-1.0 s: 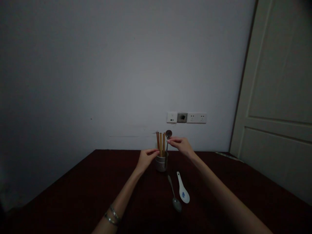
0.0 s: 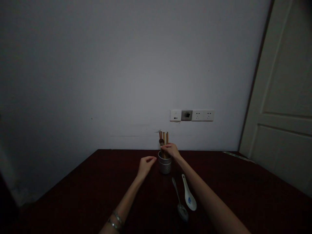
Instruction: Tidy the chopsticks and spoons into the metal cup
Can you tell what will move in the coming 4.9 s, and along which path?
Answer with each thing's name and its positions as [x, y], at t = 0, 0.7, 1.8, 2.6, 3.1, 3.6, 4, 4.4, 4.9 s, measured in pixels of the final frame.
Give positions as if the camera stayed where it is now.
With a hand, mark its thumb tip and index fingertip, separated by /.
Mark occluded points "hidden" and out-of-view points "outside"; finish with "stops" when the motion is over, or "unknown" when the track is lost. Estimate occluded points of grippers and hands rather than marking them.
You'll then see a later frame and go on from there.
left hand: [156, 159]/[156, 158] [159, 163]/[158, 161] [168, 164]/[162, 155] [168, 164]/[162, 154] [168, 165]/[162, 152] [159, 169]/[154, 152] [173, 170]/[175, 167] [177, 194]/[183, 192] [178, 199]/[181, 199]
right hand: [161, 147]/[162, 148] [159, 150]/[160, 151] [160, 149]/[160, 150] [162, 150]/[162, 150] [178, 157]/[176, 154] [197, 168]/[196, 166] [199, 170]/[196, 168] [198, 171]/[194, 169] [197, 171]/[194, 170]

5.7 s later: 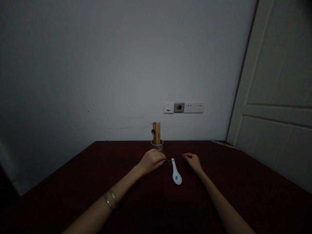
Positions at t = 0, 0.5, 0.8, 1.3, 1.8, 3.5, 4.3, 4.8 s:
large metal spoon: [166, 161] [158, 131] [157, 130] [159, 129] [159, 129] [155, 140] stops
left hand: [164, 161]/[168, 160] [160, 134]/[160, 133] [159, 133]/[158, 132] [160, 134]/[161, 133] [159, 134]/[160, 133] [157, 143]/[154, 139] [157, 143]/[155, 139] [144, 132]/[142, 130]
right hand: [184, 157]/[182, 156] [184, 157]/[182, 156] [182, 150]/[181, 149] [160, 130]/[160, 131] [159, 130]/[159, 131] [155, 142]/[156, 143] [160, 137]/[163, 141] [174, 151]/[174, 152]

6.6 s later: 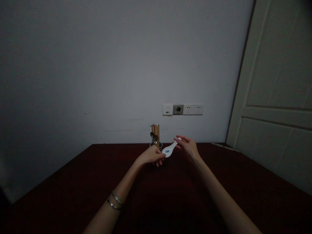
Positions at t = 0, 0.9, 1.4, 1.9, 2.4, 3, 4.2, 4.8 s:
white ceramic spoon: [170, 150] [160, 136] [157, 132] [158, 134] [159, 136] [159, 143] stops
left hand: [167, 156]/[165, 163] [154, 130]/[155, 133] [157, 123]/[155, 125] [159, 126]/[156, 127] [159, 129]/[157, 129] [159, 138]/[158, 138] [149, 138]/[150, 138] [147, 155]/[149, 153]
right hand: [175, 139]/[176, 137] [166, 143]/[166, 141] [174, 154]/[174, 155] [160, 157]/[166, 147] [156, 159]/[163, 146] [157, 160]/[161, 147] [157, 159]/[159, 149] [157, 160]/[159, 149]

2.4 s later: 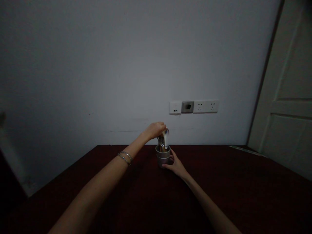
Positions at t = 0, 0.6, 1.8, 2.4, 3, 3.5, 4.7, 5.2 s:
white ceramic spoon: [166, 138] [167, 147] stops
left hand: [166, 130]/[163, 130] [166, 141]/[165, 141] [154, 141]/[155, 141] [153, 159]/[154, 157] [151, 159]/[152, 158] [150, 161]/[153, 160] [166, 159]/[156, 147] [168, 156]/[160, 146]
right hand: [163, 165]/[170, 149] [164, 165]/[169, 150] [164, 165]/[166, 152] [164, 166]/[166, 153] [168, 168]/[173, 153] [185, 173]/[180, 165] [185, 172]/[181, 167] [186, 172]/[182, 167]

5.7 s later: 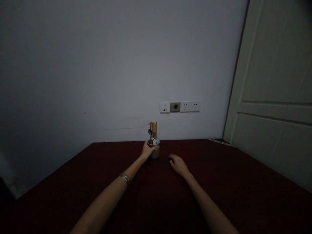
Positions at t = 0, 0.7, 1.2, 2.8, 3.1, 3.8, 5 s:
small round metal spoon: [150, 134] [116, 136] [89, 147] [84, 150] stops
large metal spoon: [153, 137] [119, 140] [93, 151] [87, 154] stops
white ceramic spoon: [156, 142] [122, 145] [97, 156] [92, 159] stops
metal cup: [154, 150] [120, 154] [94, 166] [90, 169] stops
left hand: [158, 147]/[152, 141] [123, 150]/[117, 144] [99, 161]/[92, 155] [92, 169]/[79, 160] [78, 178]/[76, 164] [82, 158]/[87, 159] unknown

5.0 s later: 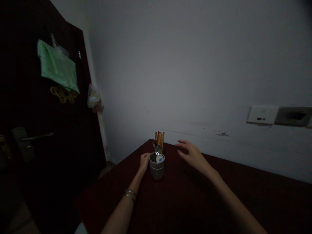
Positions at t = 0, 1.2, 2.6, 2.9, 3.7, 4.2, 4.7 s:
white ceramic spoon: [160, 159] [159, 158] [170, 136] [175, 132] [168, 141] [173, 151] [176, 148]
right hand: [179, 151]/[175, 147] [160, 155]/[160, 157] [178, 132]/[176, 129] [186, 128]/[184, 126] [175, 138]/[174, 141] [169, 142]/[167, 145] [175, 143]/[175, 145]

